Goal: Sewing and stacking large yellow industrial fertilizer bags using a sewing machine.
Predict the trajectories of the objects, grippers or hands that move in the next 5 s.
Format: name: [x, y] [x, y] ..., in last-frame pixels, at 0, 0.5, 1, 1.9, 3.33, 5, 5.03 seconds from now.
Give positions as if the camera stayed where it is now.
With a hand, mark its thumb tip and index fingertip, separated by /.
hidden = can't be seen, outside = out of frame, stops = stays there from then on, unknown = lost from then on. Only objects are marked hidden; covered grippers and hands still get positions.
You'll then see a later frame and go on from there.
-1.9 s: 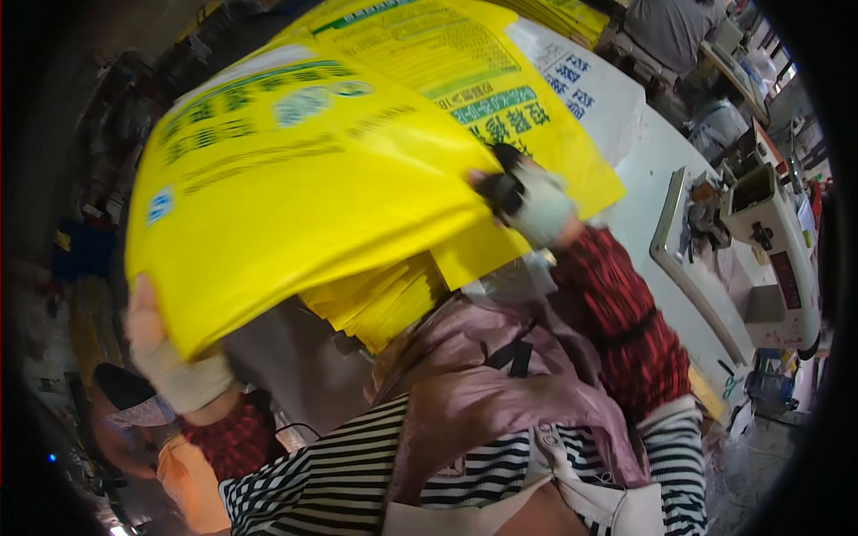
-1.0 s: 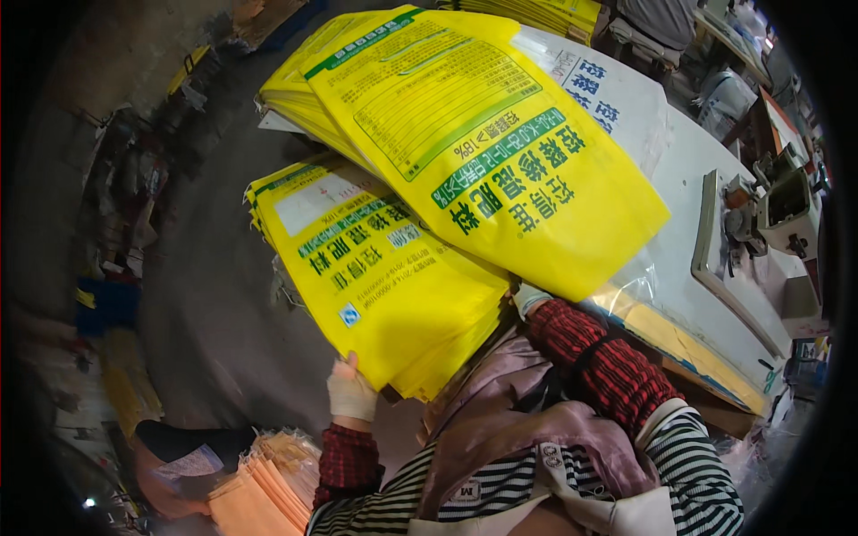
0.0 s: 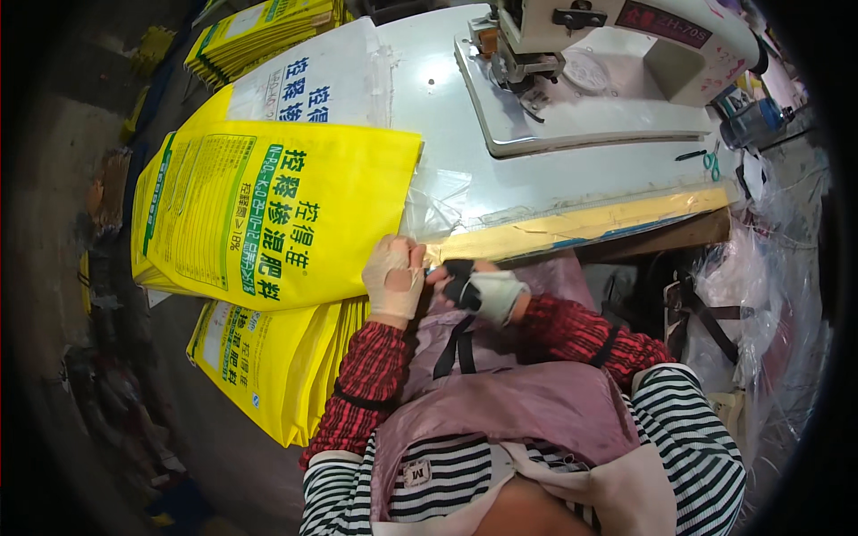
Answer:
yellow fertilizer bag: [268, 214] [257, 194] [257, 198] [284, 231] [231, 314] [381, 145] [381, 144]
left hand: [419, 250]/[408, 250] [282, 189]/[292, 190] [319, 135]/[334, 146] [310, 296]/[306, 305] [285, 419]/[257, 402] [476, 91]/[474, 94] [478, 91]/[479, 96]
right hand: [444, 288]/[435, 281] [443, 201]/[444, 203] [393, 303]/[386, 292] [453, 213]/[441, 202] [413, 287]/[393, 280] [542, 290]/[539, 277] [543, 290]/[540, 277]

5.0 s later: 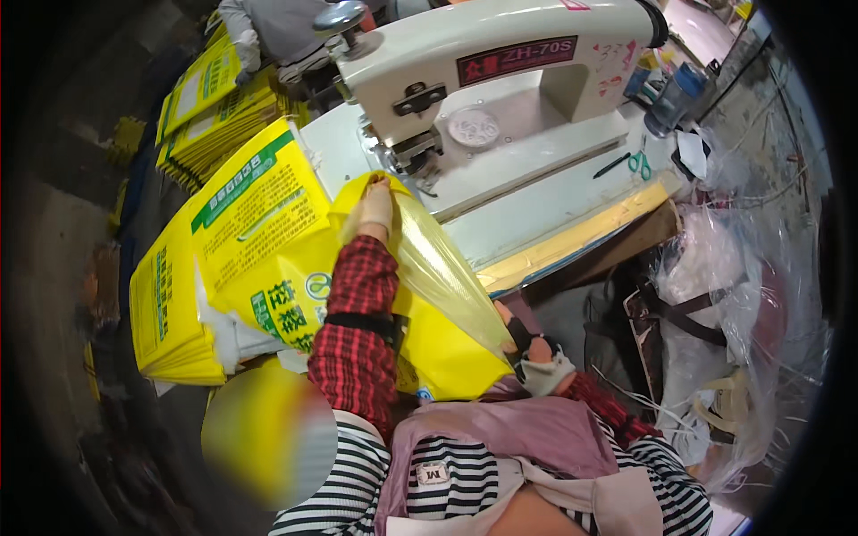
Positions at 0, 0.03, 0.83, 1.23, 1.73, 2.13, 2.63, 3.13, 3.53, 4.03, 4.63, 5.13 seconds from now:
yellow fertilizer bag: [302, 261] [301, 261] [300, 218] [295, 218] [296, 217] [294, 214] [294, 216] [299, 206] [297, 186] [291, 201] [286, 248] [285, 248]
left hand: [384, 174]/[383, 176] [386, 173]/[388, 176] [333, 325]/[336, 317] [422, 291]/[415, 270] [394, 346]/[390, 318] [388, 330]/[374, 311] [422, 354]/[414, 344] [461, 332]/[449, 322] [393, 313]/[382, 295] [381, 307]/[361, 284] [426, 336]/[424, 321] [379, 337]/[385, 333]
right hand: [496, 349]/[490, 337] [497, 349]/[491, 336] [414, 230]/[398, 206] [405, 224]/[405, 204] [420, 238]/[418, 199] [421, 241]/[407, 219] [408, 258]/[416, 232] [417, 260]/[423, 232] [412, 191]/[438, 213] [410, 225]/[427, 235] [419, 263]/[420, 243] [438, 298]/[436, 299]

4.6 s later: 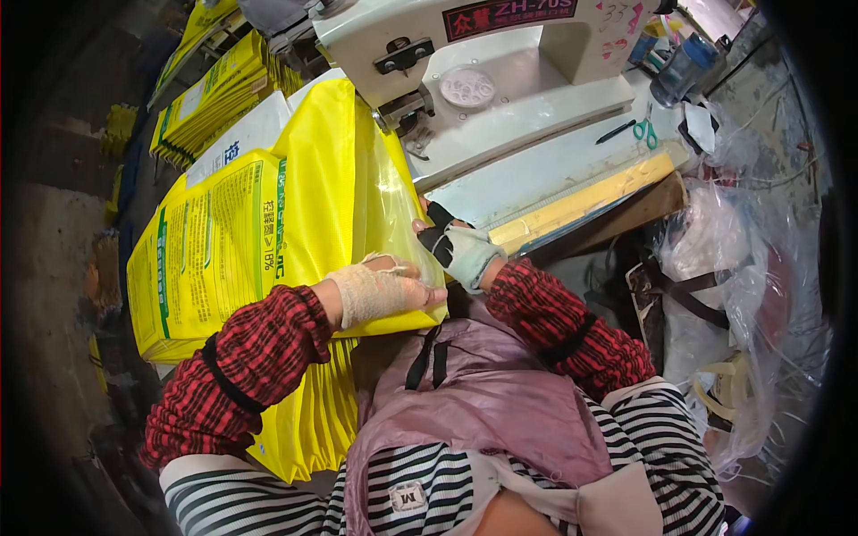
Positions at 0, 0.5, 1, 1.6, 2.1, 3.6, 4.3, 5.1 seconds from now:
yellow fertilizer bag: [282, 221] [283, 221] [301, 224] [279, 203] [281, 229] [280, 244] [293, 229] [221, 178]
left hand: [421, 308]/[420, 292] [377, 307]/[384, 303] [466, 350]/[485, 328] [436, 346]/[415, 337] [459, 314]/[453, 315] [417, 235]/[412, 235] [467, 323]/[435, 293] [390, 174]/[386, 171]
right hand: [418, 232]/[420, 211] [439, 267]/[437, 267] [442, 272]/[438, 245] [411, 218]/[426, 198] [433, 230]/[422, 195] [456, 302]/[443, 301] [438, 251]/[443, 235] [421, 192]/[421, 206]

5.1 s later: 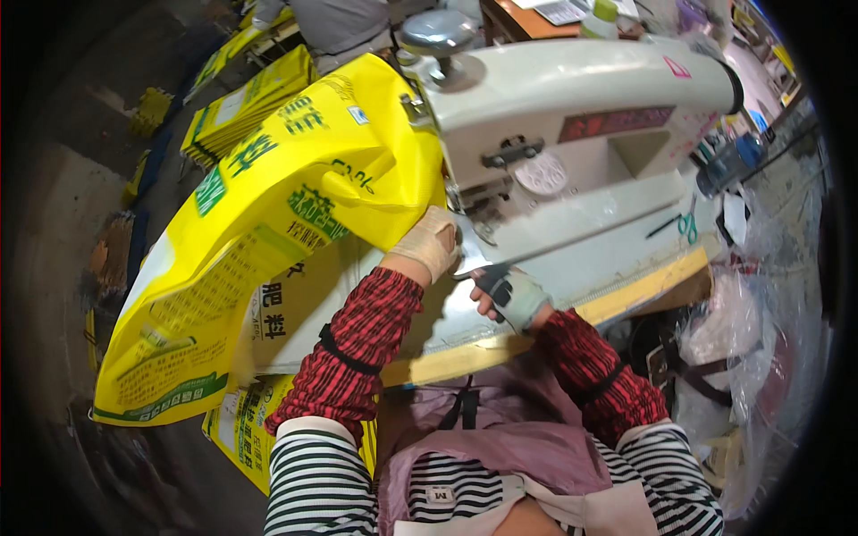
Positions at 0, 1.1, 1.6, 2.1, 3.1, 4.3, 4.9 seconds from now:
yellow fertilizer bag: [268, 221] [220, 237] [272, 298] [283, 307] [295, 346] [208, 482] [263, 450]
left hand: [448, 248]/[443, 243] [158, 426]/[120, 379] [265, 391]/[282, 378] [307, 424]/[326, 405] [346, 460]/[355, 451] outside [272, 524]/[274, 517]
right hand: [479, 273]/[475, 284] [533, 283]/[541, 270] [404, 410]/[391, 397] [367, 470]/[348, 459] [432, 302]/[430, 281] [249, 409]/[261, 398] [344, 396]/[348, 390]

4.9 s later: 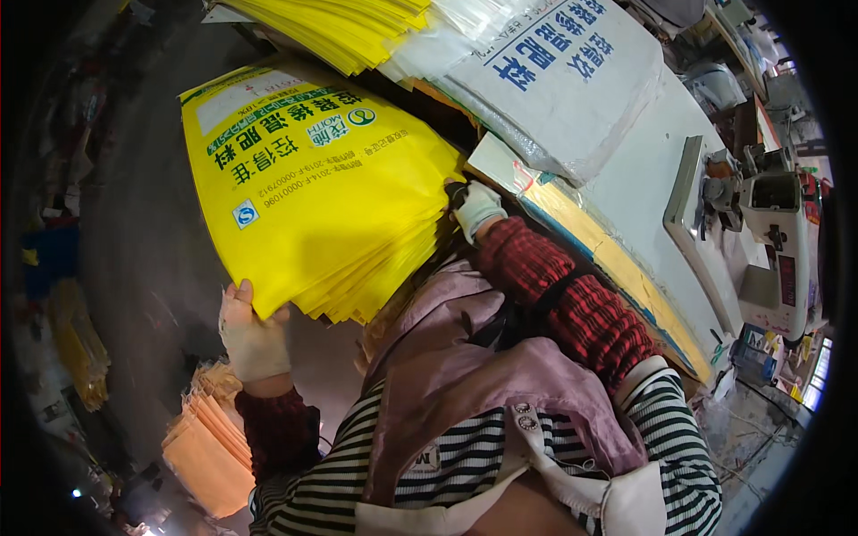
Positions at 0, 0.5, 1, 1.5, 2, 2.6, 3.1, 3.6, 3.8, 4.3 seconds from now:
long flat brown wooden slat: hidden hidden [319, 317] [331, 327] [343, 336] [333, 353] [275, 361] [247, 340] [166, 317] [330, 199]
left hand: [244, 283]/[250, 272] [306, 293]/[312, 281] [281, 308]/[280, 312] [350, 269]/[346, 245] [321, 336]/[319, 341] [311, 365]/[307, 364] [264, 367]/[264, 366] [234, 335]/[228, 338] [160, 333]/[168, 348] [261, 209]/[252, 212]
right hand: [446, 194]/[451, 192] [436, 225]/[446, 230] [371, 269]/[362, 223] [379, 278]/[375, 236] [380, 267]/[368, 229] [388, 265]/[377, 227] [390, 268]/[376, 230] [394, 270]/[373, 236] [390, 273]/[368, 241] [384, 273]/[361, 247]

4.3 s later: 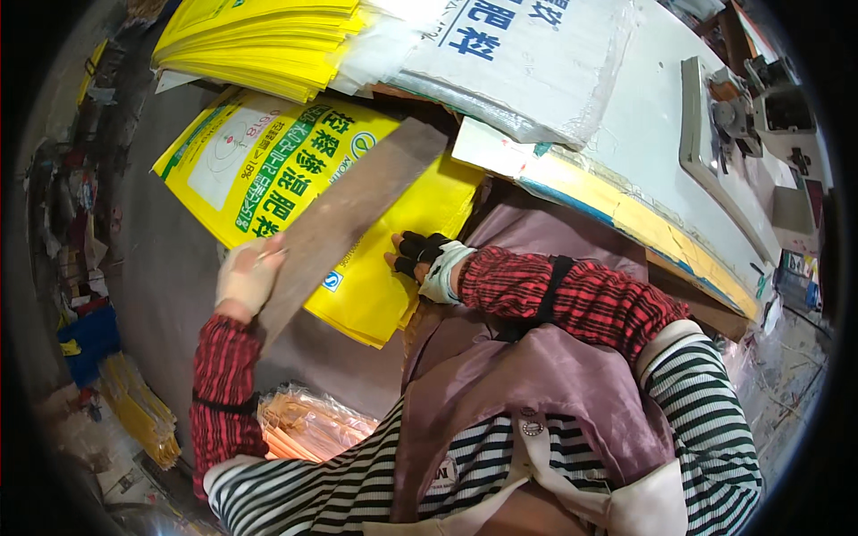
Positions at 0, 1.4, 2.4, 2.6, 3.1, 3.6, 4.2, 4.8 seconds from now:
yellow fertilizer bag: outside outside outside outside outside outside [488, 23] [463, 24]
long flat brown wooden slat: [342, 225] [422, 239] [396, 267] stops
left hand: [281, 250]/[274, 255] [394, 246]/[380, 253] [344, 31]/outside [334, 27]/outside outside [541, 139]/[564, 120] [627, 152]/[618, 124] [602, 121]/[592, 122]
right hand: [417, 277]/[389, 257] [489, 260]/[491, 245] [640, 204]/[641, 187] [639, 204]/[638, 189] [622, 200]/[630, 190] [613, 200]/[621, 190] [632, 197]/[633, 193] [606, 129]/[600, 130]

